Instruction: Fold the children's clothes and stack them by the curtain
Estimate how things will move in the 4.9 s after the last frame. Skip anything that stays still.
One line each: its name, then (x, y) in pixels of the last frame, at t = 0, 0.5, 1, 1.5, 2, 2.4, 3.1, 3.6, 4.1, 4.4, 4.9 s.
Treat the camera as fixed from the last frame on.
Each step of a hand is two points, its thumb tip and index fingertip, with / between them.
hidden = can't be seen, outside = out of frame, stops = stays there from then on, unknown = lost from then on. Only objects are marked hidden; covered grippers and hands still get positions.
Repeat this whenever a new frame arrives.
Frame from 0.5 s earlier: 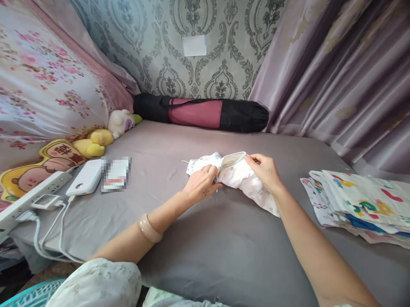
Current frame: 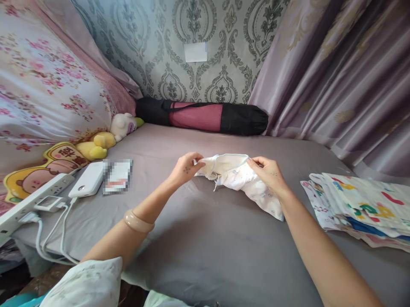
white baby shirt with blue trim: (234, 177) (233, 174) (228, 173) (220, 153) (222, 174) (228, 166) (220, 160) (219, 166) (229, 139) (221, 162) (218, 201)
left hand: (204, 163)/(202, 163) (205, 152)/(205, 150) (199, 148)/(195, 151) (196, 112)/(192, 115) (196, 124)/(190, 125) (198, 127)/(192, 129) (199, 133)/(195, 136) (201, 122)/(197, 125) (198, 113)/(198, 116) (183, 114)/(180, 116) (200, 162)/(198, 164)
right hand: (247, 160)/(247, 164) (246, 162)/(244, 164) (249, 166)/(248, 165) (260, 121)/(262, 128) (259, 133)/(265, 139) (255, 137)/(260, 142) (259, 140)/(257, 141) (255, 134)/(254, 136) (263, 116)/(259, 122) (273, 130)/(268, 134) (235, 168)/(243, 173)

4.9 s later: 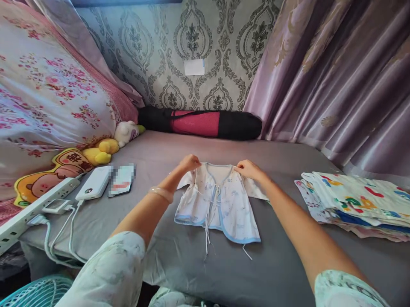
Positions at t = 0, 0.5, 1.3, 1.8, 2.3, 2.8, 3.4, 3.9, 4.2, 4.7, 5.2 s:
white baby shirt with blue trim: (218, 201) (217, 203) (216, 188) (215, 180) (219, 177) (215, 176) (214, 176) (215, 175) (215, 175) (218, 176) (217, 178)
left hand: (200, 165)/(198, 167) (204, 166)/(201, 168) (205, 156)/(202, 157) (206, 152)/(203, 153) (221, 163)/(220, 160) (226, 181)/(222, 176) (225, 182)/(225, 178) (222, 183)/(224, 179) (222, 183)/(225, 180) (210, 162)/(211, 163) (165, 157)/(165, 159)
right hand: (233, 169)/(240, 174) (231, 170)/(231, 172) (228, 160)/(229, 161) (227, 155)/(227, 156) (253, 160)/(255, 164) (253, 176)/(258, 180) (261, 167)/(263, 164) (269, 169)/(265, 163) (240, 165)/(237, 160) stops

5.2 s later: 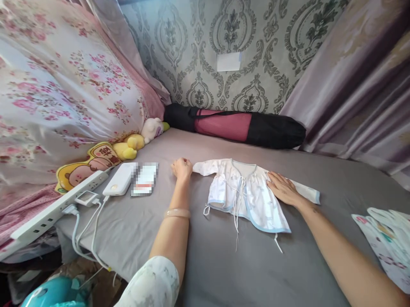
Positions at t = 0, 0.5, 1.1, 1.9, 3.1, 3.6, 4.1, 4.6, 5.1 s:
left hand: (188, 160)/(188, 162) (200, 167)/(195, 169) (197, 172)/(195, 170) (187, 159)/(185, 154) (236, 194)/(238, 196) (229, 202)/(232, 197) (227, 189)/(225, 193) (240, 195)/(237, 202) (240, 211)/(240, 213)
right hand: (269, 181)/(267, 174) (239, 164)/(236, 164) (221, 168)/(220, 161) (215, 169)/(217, 162) (243, 196)/(243, 197) (246, 206)/(242, 188) (246, 203)/(245, 200) (249, 195)/(250, 195) (243, 191)/(244, 189)

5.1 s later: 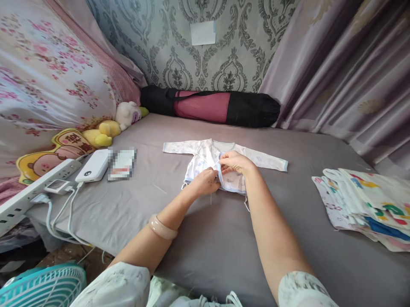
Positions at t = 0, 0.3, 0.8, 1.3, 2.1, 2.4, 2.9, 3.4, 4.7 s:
left hand: (216, 183)/(216, 185) (204, 172)/(211, 173) (189, 168)/(187, 173) (190, 171)/(187, 173) (202, 171)/(202, 165) (202, 172)/(202, 167) (215, 171)/(212, 175) (212, 171)/(211, 173) (218, 156)/(223, 154)
right hand: (219, 165)/(219, 163) (216, 167)/(215, 168) (224, 151)/(223, 153) (218, 153)/(220, 153) (203, 149)/(204, 142) (204, 145)/(205, 141) (227, 152)/(222, 151) (228, 151)/(227, 151) (224, 156)/(223, 160)

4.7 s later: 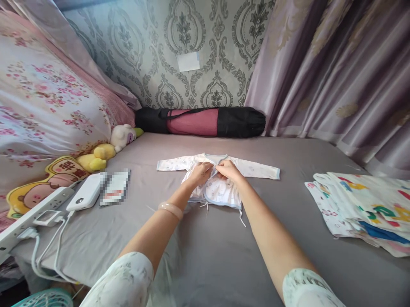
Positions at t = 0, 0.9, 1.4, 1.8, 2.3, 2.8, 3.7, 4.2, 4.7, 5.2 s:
left hand: (211, 170)/(216, 167) (210, 167)/(213, 163) (218, 180)/(215, 169) (217, 180)/(215, 171) (213, 193)/(216, 189) (215, 195)/(216, 185) (229, 197)/(234, 193) (245, 201)/(240, 185) (231, 194)/(227, 189) (223, 196)/(218, 181)
right hand: (217, 169)/(217, 173) (217, 169)/(213, 171) (220, 165)/(222, 159) (235, 171)/(236, 161) (239, 200)/(242, 203) (237, 193)/(238, 189) (249, 178)/(244, 175) (250, 175)/(244, 175) (233, 175)/(228, 171) (217, 169)/(221, 162)

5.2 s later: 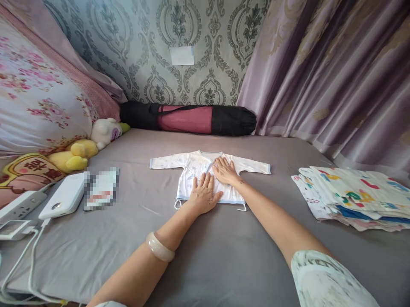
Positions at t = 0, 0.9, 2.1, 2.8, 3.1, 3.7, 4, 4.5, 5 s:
left hand: (222, 191)/(215, 177) (212, 186)/(211, 178) (181, 188)/(177, 190) (177, 177)/(173, 184) (176, 177)/(174, 185) (175, 177)/(173, 185) (178, 170)/(177, 176) (200, 169)/(200, 172) (219, 168)/(219, 167)
right hand: (213, 166)/(216, 159) (215, 179)/(217, 169) (194, 183)/(196, 172) (190, 173)/(191, 170) (184, 163)/(189, 159) (185, 156)/(191, 152) (213, 158)/(216, 153) (211, 168)/(212, 162) (224, 166)/(222, 160)

